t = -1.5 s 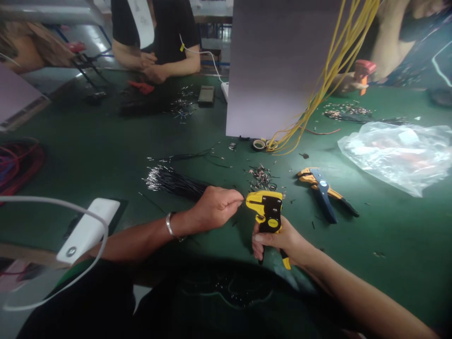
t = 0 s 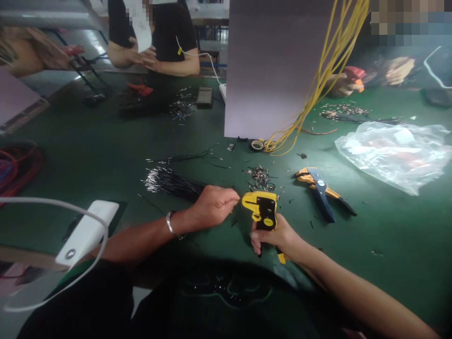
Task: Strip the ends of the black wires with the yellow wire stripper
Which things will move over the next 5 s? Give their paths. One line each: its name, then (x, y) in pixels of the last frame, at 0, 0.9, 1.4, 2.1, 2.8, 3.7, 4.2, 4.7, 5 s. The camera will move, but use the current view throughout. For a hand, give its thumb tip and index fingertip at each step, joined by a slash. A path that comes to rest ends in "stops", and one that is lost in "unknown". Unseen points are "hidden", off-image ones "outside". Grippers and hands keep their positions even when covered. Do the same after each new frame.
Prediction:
yellow and black wire stripper: (267, 219) (271, 218) (281, 206) (249, 241) (251, 246) stops
single black wire: (239, 200) (240, 198) (237, 196) (235, 191) (242, 198) (247, 208) (246, 208) (246, 208) (241, 195)
left hand: (238, 200)/(239, 206) (238, 200)/(238, 206) (234, 196)/(235, 203) (233, 192)/(233, 199) (233, 208)/(242, 202) (234, 211)/(245, 211) (241, 206)/(242, 211) (240, 206)/(245, 213) (234, 196)/(238, 194)
right hand: (252, 236)/(258, 237) (259, 234)/(260, 234) (266, 223)/(265, 219) (255, 246)/(252, 230) (258, 229)/(256, 218) (259, 219)/(253, 221) (257, 217)/(250, 215) (253, 217)/(248, 216) (254, 208)/(251, 210)

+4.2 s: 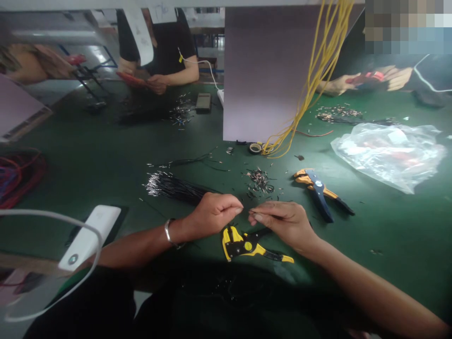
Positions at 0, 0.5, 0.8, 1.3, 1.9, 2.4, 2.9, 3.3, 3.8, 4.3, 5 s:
yellow and black wire stripper: (250, 247) (250, 247) (250, 247) (250, 247) (250, 247) (250, 247) (250, 247) (250, 247) (250, 247) (248, 247) (269, 214)
single black wire: (244, 209) (244, 210) (239, 197) (233, 190) (237, 197) (235, 196) (233, 192) (233, 192) (223, 177) (222, 177) (219, 174)
left hand: (239, 207)/(241, 212) (238, 208)/(243, 214) (232, 198)/(236, 196) (235, 186)/(243, 187) (241, 206)/(246, 212) (238, 207)/(241, 208) (238, 201)/(241, 203) (237, 198)/(240, 203) (228, 183)/(231, 188) (228, 184)/(231, 188) (224, 180)/(228, 183)
right hand: (254, 218)/(248, 216) (250, 217)/(246, 218) (252, 209)/(249, 211) (250, 210)/(246, 212) (244, 216)/(244, 226) (242, 215)/(247, 228) (240, 220)/(242, 224) (242, 222)/(243, 225) (253, 226)/(249, 229) (262, 253)/(246, 236) (275, 243)/(257, 215)

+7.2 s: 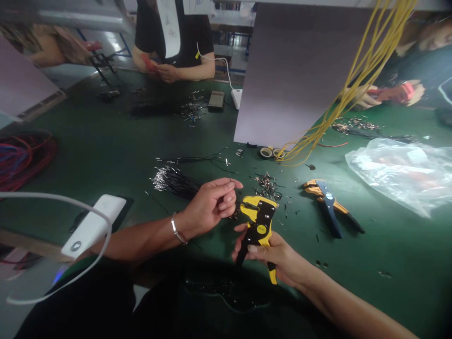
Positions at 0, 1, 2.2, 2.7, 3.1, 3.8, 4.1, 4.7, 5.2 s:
yellow and black wire stripper: (261, 231) (261, 229) (262, 237) (263, 233) (264, 234) (266, 235) (267, 235) (264, 238) (264, 241)
single black wire: (231, 181) (233, 183) (235, 185) (235, 184) (236, 185) (237, 186) (237, 186) (237, 185) (244, 194)
left hand: (236, 186)/(241, 188) (239, 188)/(243, 190) (240, 191)/(244, 192) (240, 191)/(244, 192) (241, 192)/(245, 194) (242, 193)/(246, 195) (242, 193)/(246, 196) (243, 193)/(248, 197) (247, 203)/(250, 211)
right hand: (250, 248)/(239, 231) (249, 245)/(239, 231) (249, 253)/(242, 251) (251, 249)/(244, 244) (252, 251)/(246, 245) (250, 250)/(249, 247) (249, 251)/(251, 249) (252, 243)/(254, 251) (267, 241)/(259, 232)

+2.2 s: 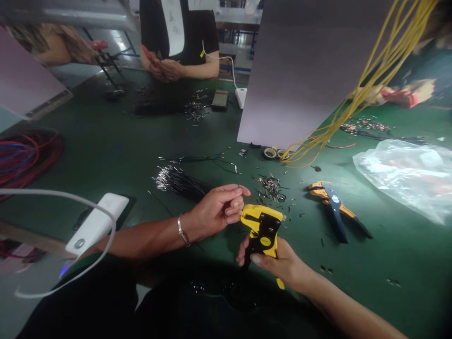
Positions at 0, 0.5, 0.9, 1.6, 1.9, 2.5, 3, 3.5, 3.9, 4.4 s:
yellow and black wire stripper: (266, 241) (267, 236) (267, 238) (270, 239) (271, 239) (268, 241) (267, 245) (265, 243) (267, 234) (264, 229)
single black wire: (239, 186) (239, 186) (240, 186) (241, 187) (241, 187) (241, 187) (248, 196) (244, 194) (241, 187) (241, 187)
left hand: (244, 193)/(247, 194) (243, 193)/(248, 194) (244, 194)/(249, 196) (245, 195)/(249, 197) (245, 195)/(250, 198) (246, 195)/(251, 199) (250, 206)/(253, 214) (249, 202)/(250, 210) (245, 194)/(247, 201) (245, 193)/(247, 199)
right hand: (252, 257)/(245, 254) (254, 253)/(247, 247) (255, 254)/(249, 247) (253, 253)/(252, 250) (252, 254)/(253, 252) (254, 246)/(257, 254) (270, 244)/(262, 234) (258, 247)/(260, 252) (255, 247)/(255, 253) (253, 239)/(254, 247)

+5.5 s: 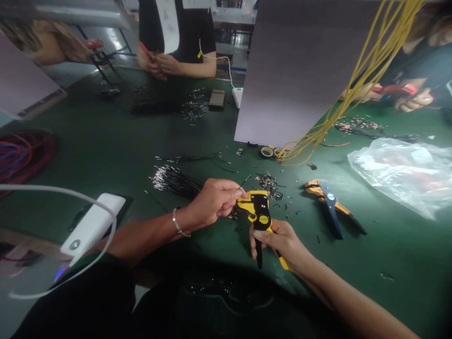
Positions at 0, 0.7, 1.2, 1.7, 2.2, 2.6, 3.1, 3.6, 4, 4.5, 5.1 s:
yellow and black wire stripper: (263, 220) (262, 219) (272, 216) (255, 242) (247, 244) (248, 249) stops
single black wire: (241, 186) (238, 186) (229, 173) (223, 165) (231, 179) (237, 187) (242, 196) (235, 187) (241, 195) stops
left hand: (244, 191)/(244, 197) (243, 191)/(242, 198) (233, 177)/(234, 183) (228, 172)/(231, 176) (233, 183)/(238, 186) (239, 191)/(245, 195) (246, 199)/(249, 205) (243, 191)/(245, 199) (247, 199)/(249, 207) (249, 205)/(250, 212) (248, 203)/(250, 210)
right hand: (252, 231)/(253, 239) (257, 224)/(258, 230) (258, 226)/(254, 227) (254, 257)/(256, 259) (247, 255)/(251, 240) (249, 233)/(250, 225) (245, 214)/(241, 214) (248, 218)/(241, 217) (242, 221)/(240, 232) (249, 229)/(244, 241) (247, 223)/(238, 223)

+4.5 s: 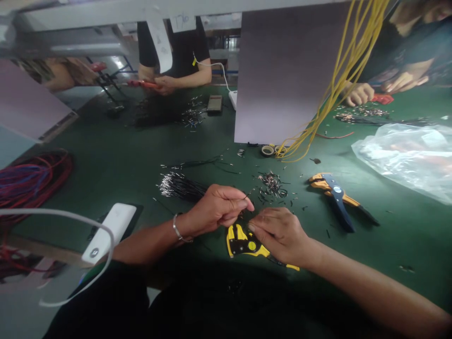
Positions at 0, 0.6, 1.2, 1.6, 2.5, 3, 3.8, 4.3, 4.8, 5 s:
yellow and black wire stripper: (254, 247) (254, 247) (254, 247) (254, 247) (254, 247) (254, 247) (254, 247) (258, 249) (279, 244) (280, 252)
single black wire: (246, 199) (245, 198) (245, 197) (244, 194) (246, 201) (245, 200) (237, 183) (231, 177) stops
left hand: (251, 204)/(252, 211) (249, 203)/(252, 209) (250, 202)/(252, 208) (249, 199)/(251, 207) (252, 207)/(253, 214) (251, 204)/(252, 212) (241, 188)/(243, 194) (237, 182)/(238, 186) (236, 181)/(237, 186) (238, 184)/(239, 189)
right hand: (254, 227)/(250, 240) (252, 222)/(242, 223) (247, 221)/(242, 223) (250, 222)/(249, 227) (247, 233)/(269, 242) (249, 233)/(266, 250) (256, 235)/(258, 242) (273, 259)/(254, 238) (292, 255)/(268, 236) (293, 271)/(268, 238)

